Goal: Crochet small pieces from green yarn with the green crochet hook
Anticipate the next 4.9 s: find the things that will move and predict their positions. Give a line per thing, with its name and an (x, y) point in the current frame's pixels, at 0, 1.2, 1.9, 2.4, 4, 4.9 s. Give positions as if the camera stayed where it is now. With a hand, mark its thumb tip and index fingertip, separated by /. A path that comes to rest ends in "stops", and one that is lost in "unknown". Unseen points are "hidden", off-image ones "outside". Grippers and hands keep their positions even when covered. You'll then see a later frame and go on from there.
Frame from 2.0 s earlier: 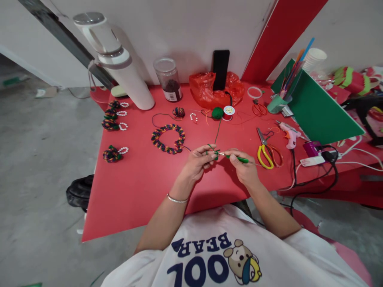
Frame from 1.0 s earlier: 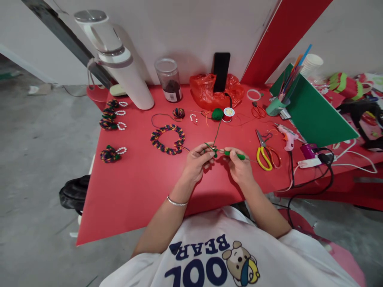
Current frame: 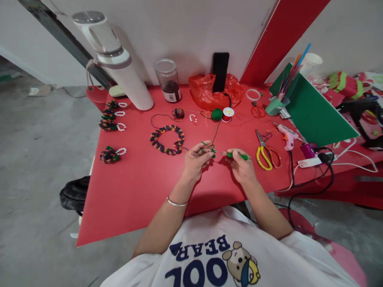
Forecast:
green-handled crochet hook: (238, 156) (242, 163) (240, 163) (238, 164) (231, 166) (227, 166)
left hand: (216, 153)/(210, 142) (216, 153)/(205, 136) (217, 153)/(203, 134) stops
right hand: (233, 151)/(230, 151) (231, 158)/(227, 155) (229, 159)/(224, 157) (226, 160)/(222, 156) (222, 161)/(217, 158) (221, 162)/(215, 157)

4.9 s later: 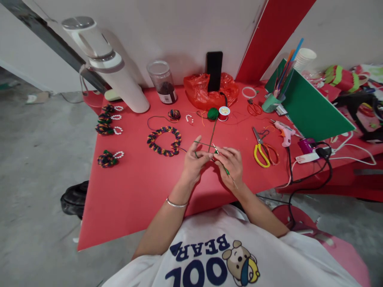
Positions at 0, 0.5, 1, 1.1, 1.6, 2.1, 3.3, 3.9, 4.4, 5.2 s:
green-handled crochet hook: (223, 165) (232, 156) (234, 155) stops
right hand: (217, 161)/(211, 157) (225, 156)/(219, 156) (228, 156)/(221, 156) (228, 156)/(221, 156) (231, 153)/(224, 155) (231, 153)/(225, 155) (226, 150)/(220, 152) (228, 149)/(221, 151) (228, 150)/(222, 153) (228, 154)/(223, 157)

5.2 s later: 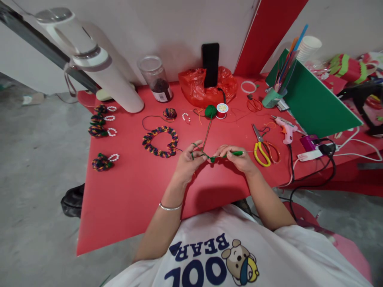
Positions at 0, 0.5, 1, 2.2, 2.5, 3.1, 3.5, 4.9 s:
green-handled crochet hook: (233, 154) (232, 153) (233, 153) (221, 169) (218, 172) (229, 170) (231, 170) (221, 170)
right hand: (226, 155)/(221, 157) (226, 155)/(221, 158) (225, 154)/(219, 157) (213, 166)/(206, 163) (210, 168)/(205, 164) (217, 171)/(210, 168) (220, 171)/(213, 169) (212, 163)/(206, 157)

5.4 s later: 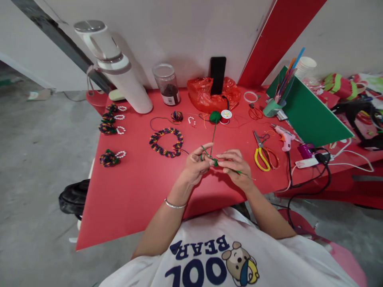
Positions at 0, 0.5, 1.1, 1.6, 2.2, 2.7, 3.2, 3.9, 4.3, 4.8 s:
green-handled crochet hook: (232, 169) (236, 170) (248, 166) (233, 166) (228, 170) (230, 168) (238, 161) (238, 162) (228, 172) (236, 171)
left hand: (216, 162)/(213, 145) (217, 164)/(215, 148) (217, 172)/(219, 159) (220, 161)/(217, 149) (218, 159)/(214, 147) (220, 161)/(216, 148) (219, 163)/(217, 152) (214, 160)/(214, 150) (215, 158)/(211, 148) (213, 163)/(213, 155)
right hand: (222, 171)/(216, 166) (225, 173)/(221, 168) (237, 172)/(229, 171) (223, 165)/(217, 162) (219, 166)/(213, 160) (222, 165)/(216, 161) (232, 159)/(225, 160) (228, 163)/(222, 163) (218, 168)/(213, 164) (225, 173)/(218, 171)

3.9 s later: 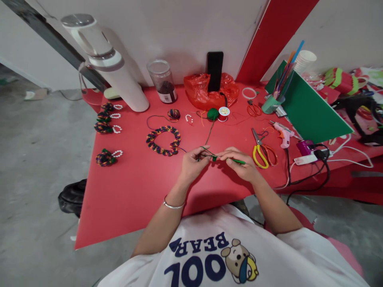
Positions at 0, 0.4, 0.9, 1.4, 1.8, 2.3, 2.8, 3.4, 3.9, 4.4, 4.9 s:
green-handled crochet hook: (235, 160) (225, 170) (233, 169) (232, 162) (233, 165) (224, 169) (233, 169) (244, 165) (230, 163) (231, 161) (236, 159)
small green crochet piece: (214, 159) (212, 157) (212, 162) (212, 162) (214, 160) (211, 158) (212, 161) (210, 169) (215, 161) (215, 160) (213, 158)
left hand: (211, 158)/(211, 148) (212, 156)/(208, 146) (210, 161)/(210, 153) (214, 161)/(214, 153) (216, 159)/(212, 149) (212, 157)/(210, 147) (212, 161)/(212, 152) (212, 169)/(214, 162) (218, 160)/(215, 151) (215, 159)/(214, 152) (213, 158)/(211, 151)
right hand: (225, 161)/(219, 161) (216, 166)/(210, 162) (222, 171)/(215, 169) (227, 162)/(220, 163) (223, 163)/(216, 162) (215, 167)/(209, 162) (222, 170)/(216, 165) (233, 170)/(225, 169) (222, 163)/(215, 160) (223, 160)/(216, 158) (228, 159)/(221, 159)

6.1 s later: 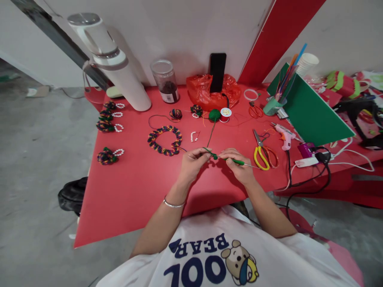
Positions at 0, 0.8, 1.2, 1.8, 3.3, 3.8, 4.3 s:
green-handled crochet hook: (235, 161) (233, 162) (228, 154) (225, 152) (226, 157) (221, 153) (220, 147)
small green crochet piece: (214, 156) (214, 159) (210, 153) (207, 151) (208, 154) (204, 151) (202, 147)
multicolored crochet ornament with bead loop: (196, 111) (196, 111) (196, 111) (193, 110) (131, 134) stops
short string of white and red beads: (194, 136) (194, 136) (194, 136) (194, 136) (193, 137) (159, 122) (159, 122)
left hand: (213, 154)/(211, 151) (213, 156)/(211, 153) (208, 152)/(206, 151) (205, 148)/(203, 150) (206, 151)/(206, 150) (201, 149)/(201, 147) (200, 145)/(197, 144)
right hand: (226, 159)/(220, 159) (222, 165)/(217, 160) (217, 156)/(212, 150) (196, 110)/(193, 109) (193, 134)/(195, 135) (163, 119)/(163, 119) (205, 148)/(200, 147)

